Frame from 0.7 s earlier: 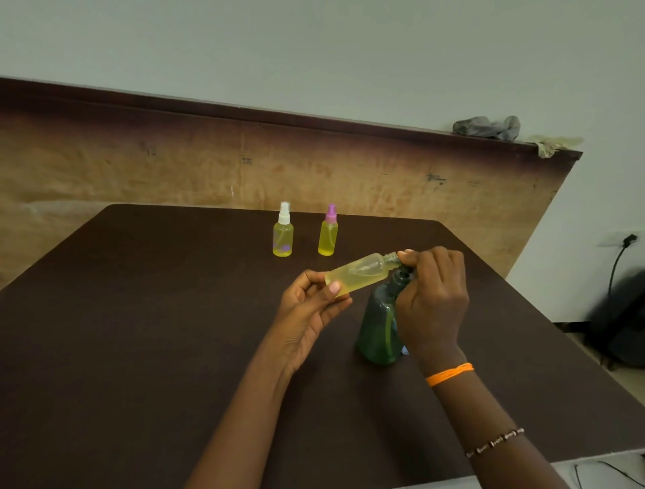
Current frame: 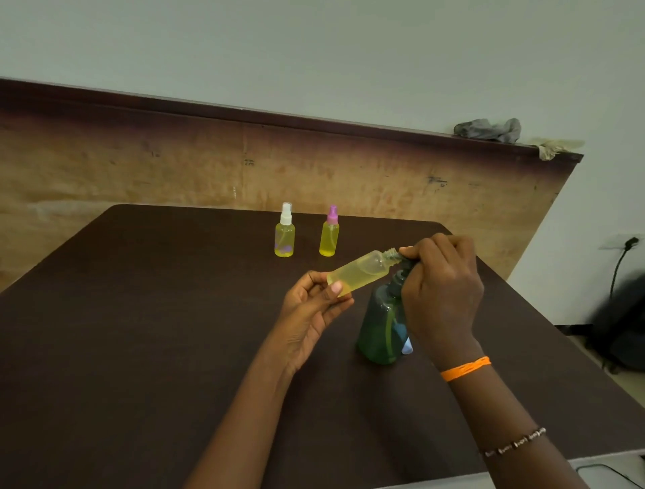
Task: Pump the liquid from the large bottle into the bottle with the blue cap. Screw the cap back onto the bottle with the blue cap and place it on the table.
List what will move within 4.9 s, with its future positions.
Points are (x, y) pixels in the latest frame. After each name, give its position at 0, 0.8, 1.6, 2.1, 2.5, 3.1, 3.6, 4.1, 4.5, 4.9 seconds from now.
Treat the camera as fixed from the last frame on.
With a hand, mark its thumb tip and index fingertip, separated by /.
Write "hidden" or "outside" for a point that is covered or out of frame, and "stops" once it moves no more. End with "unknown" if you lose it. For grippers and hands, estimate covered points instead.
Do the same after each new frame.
small clear plastic bottle: (362, 271) (360, 273) (362, 275) (362, 276) (363, 276) (363, 276) (363, 276) (360, 276) (338, 265) (342, 268)
blue spray cap with tube: (407, 347) (407, 347) (407, 347) (407, 347) (407, 347) (407, 347) (407, 347) (407, 347) (418, 340) (453, 309)
left hand: (339, 286)/(336, 279) (344, 280)/(332, 280) (340, 287)/(335, 283) (340, 288)/(335, 285) (340, 289)/(336, 285) (341, 288)/(337, 283) (342, 288)/(336, 284) (334, 285)/(346, 276) (319, 280)/(337, 277) (322, 282)/(339, 281)
right hand: (429, 250)/(411, 256) (426, 254)/(410, 260) (426, 254)/(410, 264) (425, 253)/(411, 266) (426, 257)/(412, 266) (425, 247)/(414, 262) (424, 248)/(412, 264) (436, 276)/(429, 231) (424, 346)/(409, 318) (450, 314)/(450, 304)

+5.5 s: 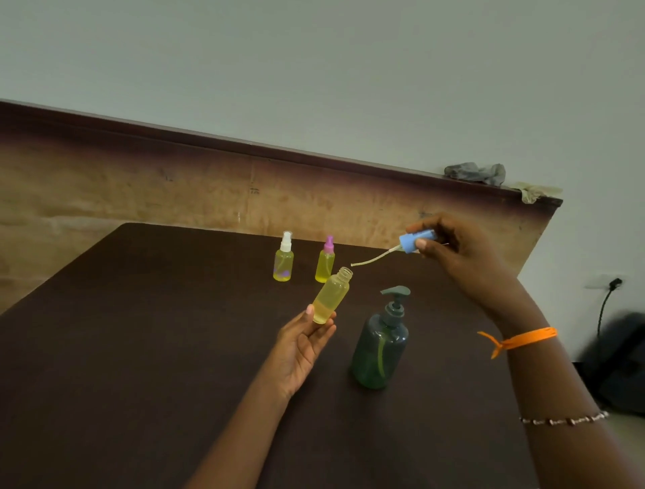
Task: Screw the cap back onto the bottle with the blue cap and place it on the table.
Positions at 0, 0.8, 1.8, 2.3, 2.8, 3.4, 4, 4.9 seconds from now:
small clear plastic bottle: (332, 295) (328, 299) (327, 292) (312, 290) (289, 271) (239, 264) stops
blue spray cap with tube: (416, 241) (349, 268) (347, 259) (324, 243) (305, 234) (242, 240) stops
large green pump bottle: (382, 346) (382, 346) (382, 346) (382, 346) (382, 346) (382, 346) (382, 346) (357, 302)
left hand: (313, 307)/(327, 306) (310, 304)/(325, 306) (311, 304)/(320, 299) (297, 306)/(315, 303) (285, 290)/(291, 277) (204, 281)/(203, 269) (228, 287)/(230, 275) (360, 322)/(346, 287)
right hand: (415, 242)/(407, 231) (353, 278)/(338, 267) (325, 268)/(349, 274) (311, 253)/(306, 254) (272, 279)/(277, 269) (231, 269)/(243, 261) (250, 292)/(257, 275) (343, 322)/(364, 294)

